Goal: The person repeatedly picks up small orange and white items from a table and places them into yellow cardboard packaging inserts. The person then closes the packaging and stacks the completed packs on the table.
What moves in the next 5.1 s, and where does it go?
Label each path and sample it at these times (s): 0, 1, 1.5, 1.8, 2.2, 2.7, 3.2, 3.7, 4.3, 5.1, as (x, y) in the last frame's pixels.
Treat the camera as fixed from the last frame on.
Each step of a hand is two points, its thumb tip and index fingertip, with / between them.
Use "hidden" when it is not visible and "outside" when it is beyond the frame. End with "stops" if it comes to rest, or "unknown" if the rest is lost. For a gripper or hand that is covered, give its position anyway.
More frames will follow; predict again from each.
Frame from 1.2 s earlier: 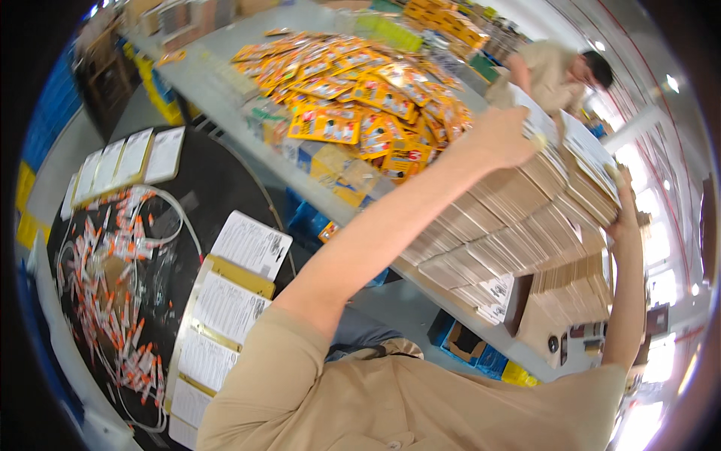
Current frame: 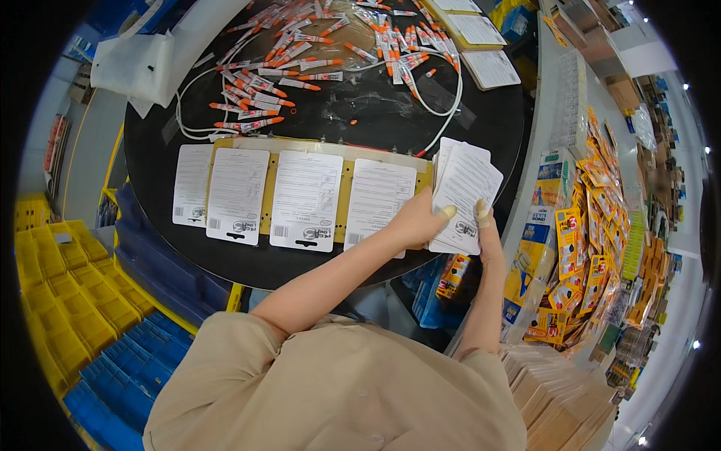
stack of white printed cards: (464, 197) (198, 178) (198, 176) (146, 188) (178, 225) (161, 235) (147, 242) (159, 232) (322, 236) (211, 194)
round black turntable: (327, 101) (327, 101) (327, 101) (327, 101) (327, 101) (327, 101) (327, 101) (326, 84) (313, 85) (323, 95)
white printed backing card: hidden hidden (179, 175) (172, 188) (171, 193) (171, 193) (171, 193) (171, 193) (171, 193) hidden
left hand: (447, 213)/(434, 205) (169, 197)/(177, 182) (172, 193)/(182, 171) (128, 224)/(134, 196) (167, 255)/(168, 232) (155, 263)/(153, 241) (144, 277)/(137, 251) (157, 278)/(151, 239) (306, 273)/(298, 232) (198, 179)/(181, 148)
right hand: (479, 204)/(474, 197) (231, 184)/(243, 174) (188, 176)/(194, 183) (154, 191)/(157, 187) (194, 152)/(199, 140) (187, 134)/(195, 129) (204, 110)/(201, 107) (508, 167)/(503, 181) (376, 273)/(364, 283) (390, 257)/(389, 261)

